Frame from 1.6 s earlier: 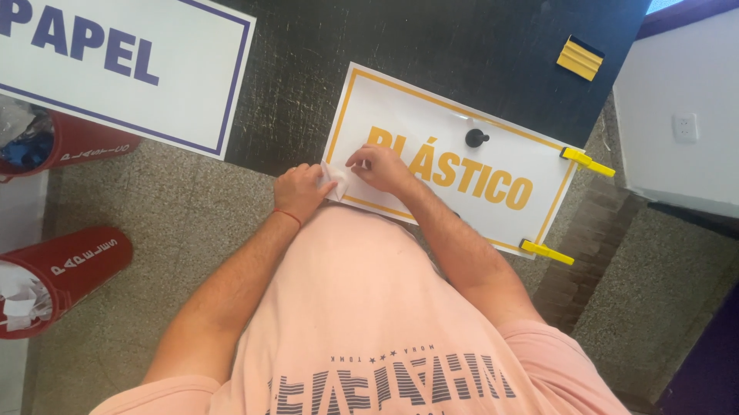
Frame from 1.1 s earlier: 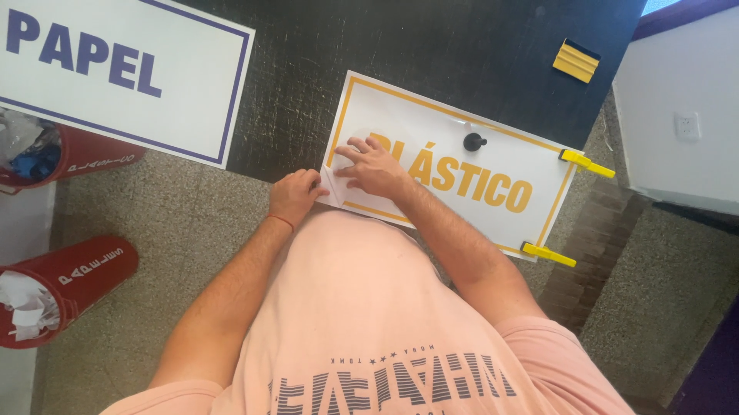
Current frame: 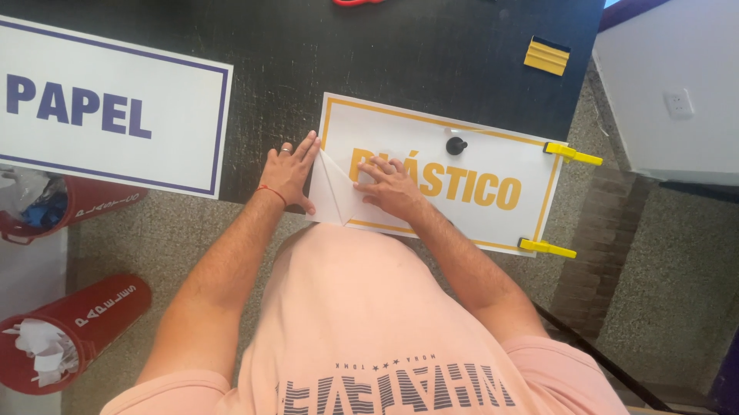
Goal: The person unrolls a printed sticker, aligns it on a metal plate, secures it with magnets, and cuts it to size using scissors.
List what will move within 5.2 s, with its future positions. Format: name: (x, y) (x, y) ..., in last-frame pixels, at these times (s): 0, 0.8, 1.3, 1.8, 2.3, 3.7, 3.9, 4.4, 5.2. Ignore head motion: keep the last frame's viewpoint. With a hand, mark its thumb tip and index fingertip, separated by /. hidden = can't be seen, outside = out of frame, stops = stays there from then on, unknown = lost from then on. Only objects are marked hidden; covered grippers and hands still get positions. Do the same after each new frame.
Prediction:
black round magnet: (456, 145) (456, 145) (456, 145) (456, 145) (456, 145) (456, 145) (456, 145) (455, 147) (334, 115)
left hand: (312, 215)/(319, 142) (314, 170)/(330, 96) (314, 168)/(329, 90) (313, 167)/(328, 88) (314, 166)/(326, 88) (313, 171)/(327, 94) (311, 174)/(327, 114) (312, 188)/(324, 117) (305, 189)/(320, 115)
right hand: (365, 201)/(357, 188) (370, 204)/(362, 189) (372, 207)/(367, 192) (375, 208)/(364, 183) (375, 209)/(364, 183) (370, 231)/(380, 202) (390, 222)/(398, 199) (450, 144)/(456, 142) (333, 117)/(334, 108)

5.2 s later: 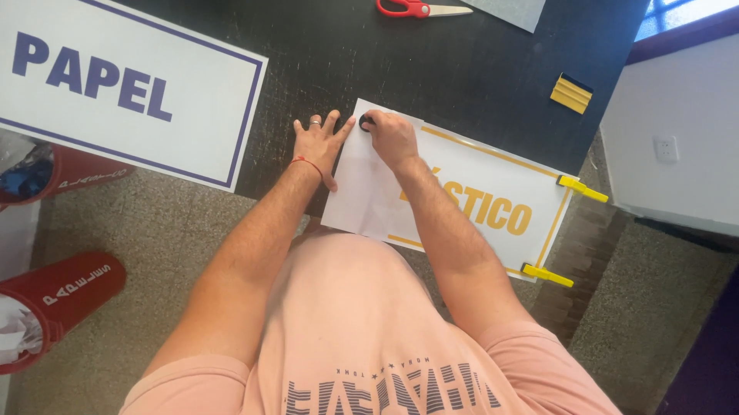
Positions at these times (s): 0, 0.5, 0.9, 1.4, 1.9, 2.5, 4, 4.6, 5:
PLÁSTICO printed sticker: (460, 194) (457, 193) (457, 193) (457, 193) (457, 193) (456, 195) (462, 198) (474, 204) (482, 207)
black round magnet: (456, 245) (454, 244) (460, 244) (451, 238) (344, 204) stops
left hand: (329, 194)/(354, 121) (334, 194)/(352, 165) (334, 222)/(349, 169) (328, 225)/(348, 170) (328, 225)/(343, 167) (249, 251)/(242, 237) (328, 225)/(344, 171) stops
right hand: (365, 124)/(367, 115) (436, 238)/(446, 222) (453, 247)/(461, 239) (450, 235)/(453, 233) (339, 210)/(343, 196) (395, 218)/(408, 199) (409, 226)/(431, 172) (462, 240)/(485, 188) (495, 250)/(518, 199)

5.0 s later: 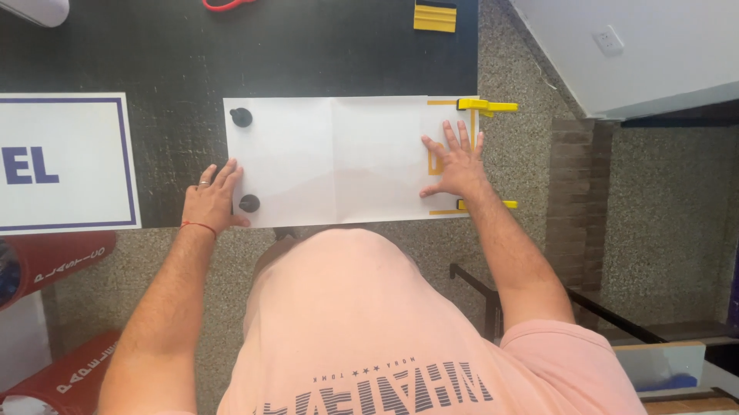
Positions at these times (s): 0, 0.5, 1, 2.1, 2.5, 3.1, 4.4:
PLÁSTICO printed sticker: (387, 159) (389, 157) (374, 159) (374, 159) (374, 159) (374, 158) (369, 161)
red-handled scissors: (231, 3) (231, 3) (231, 3) (321, 184) (340, 274) (348, 281) (339, 263)
left hand: (247, 226)/(241, 171) (247, 226)/(240, 171) (204, 155)/(197, 159) (320, 183)/(333, 181) (335, 244)/(336, 237) (315, 220)/(313, 222) (317, 225)/(317, 227)
right hand: (419, 198)/(423, 139) (435, 198)/(440, 137) (453, 171)/(472, 143) (351, 232)/(346, 218) (342, 299)/(343, 269) (350, 283)/(348, 275) (337, 270)/(345, 261)

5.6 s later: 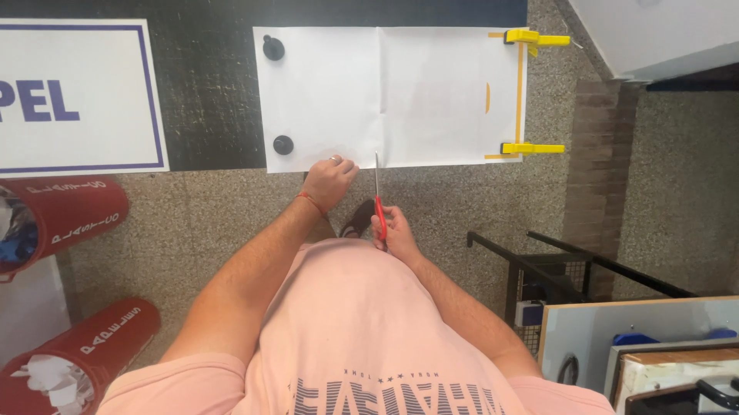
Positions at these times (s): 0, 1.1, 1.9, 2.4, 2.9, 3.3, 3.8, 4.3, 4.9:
PLÁSTICO printed sticker: (406, 98) (404, 94) (402, 94) (404, 94) (404, 92) (416, 88) (449, 77) (449, 77) (440, 84)
red-handled scissors: (379, 205) (376, 170) (377, 167) (376, 147) (371, 123) (369, 84) (405, 19) outside outside
left hand: (352, 171)/(349, 176) (352, 187)/(368, 177) (358, 185)/(361, 173) (357, 184)/(365, 175) (360, 184)/(377, 172) (359, 190)/(379, 174) (354, 191)/(379, 174) (356, 190)/(383, 173) (359, 186)/(379, 174)
right hand: (370, 216)/(376, 210) (365, 178)/(375, 178) (366, 177)/(376, 175) (365, 156)/(375, 155) (360, 130)/(371, 130) (357, 89)/(367, 92) (387, 28)/(402, 28) outside (369, 134)/(369, 98)

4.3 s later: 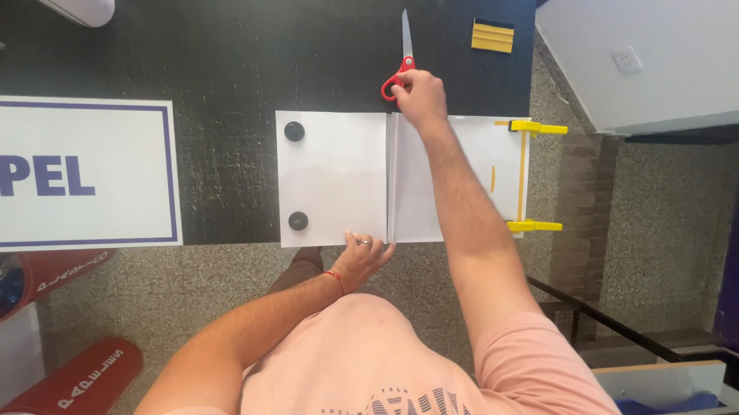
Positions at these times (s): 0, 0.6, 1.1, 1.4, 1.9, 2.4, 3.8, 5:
PLÁSTICO printed sticker: (471, 173) (458, 180) (458, 181) (458, 180) (461, 179) (457, 180) (465, 179) (472, 174)
black round magnet: (293, 131) (293, 131) (293, 131) (293, 131) (293, 131) (293, 131) (347, 127) (386, 124)
black round magnet: (298, 220) (298, 220) (298, 220) (298, 220) (299, 213) hidden (234, 167) (234, 167)
left hand: (367, 258)/(394, 244) (370, 255)/(391, 244) (370, 252)/(393, 244) (361, 243)/(371, 224) (297, 208)/(289, 224) (225, 161)/(216, 175) (343, 124)/(338, 120) (391, 124)/(382, 116)
right hand: (395, 90)/(394, 81) (385, 214)/(388, 181) (390, 210)/(387, 175) (388, 212)/(385, 177) (392, 206)/(390, 184) (392, 207)/(389, 184) (393, 204)/(389, 188) (394, 188)/(389, 186)

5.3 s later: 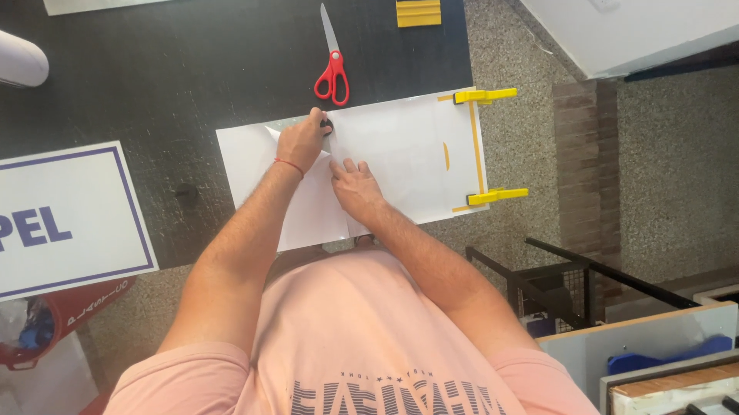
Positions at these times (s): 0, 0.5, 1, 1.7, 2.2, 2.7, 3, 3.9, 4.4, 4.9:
black round magnet: (185, 194) (188, 191) (346, 239) (347, 226) (343, 229) (343, 229) (343, 229) (339, 229) (340, 231) (343, 224)
white backing paper piece: (289, 194) (289, 194) (289, 194) (289, 194) (283, 187) (286, 185) (289, 182) (284, 182) (280, 177) (271, 175)
left hand: (328, 129)/(321, 122) (185, 184)/(168, 189) (339, 241)/(336, 234) (347, 236)/(346, 227) (282, 230)/(241, 220) (257, 231)/(248, 234) (253, 227)/(245, 230) (325, 220)/(340, 203) (330, 225)/(348, 204) (319, 225)/(346, 204)
right hand: (345, 187)/(340, 185) (350, 199)/(344, 187) (341, 210)/(341, 186) (343, 212)/(344, 186) (343, 214)/(345, 187) (349, 227)/(339, 179) (349, 227)/(336, 175) (335, 243)/(336, 227) (345, 230)/(344, 227) (346, 229)/(347, 226)

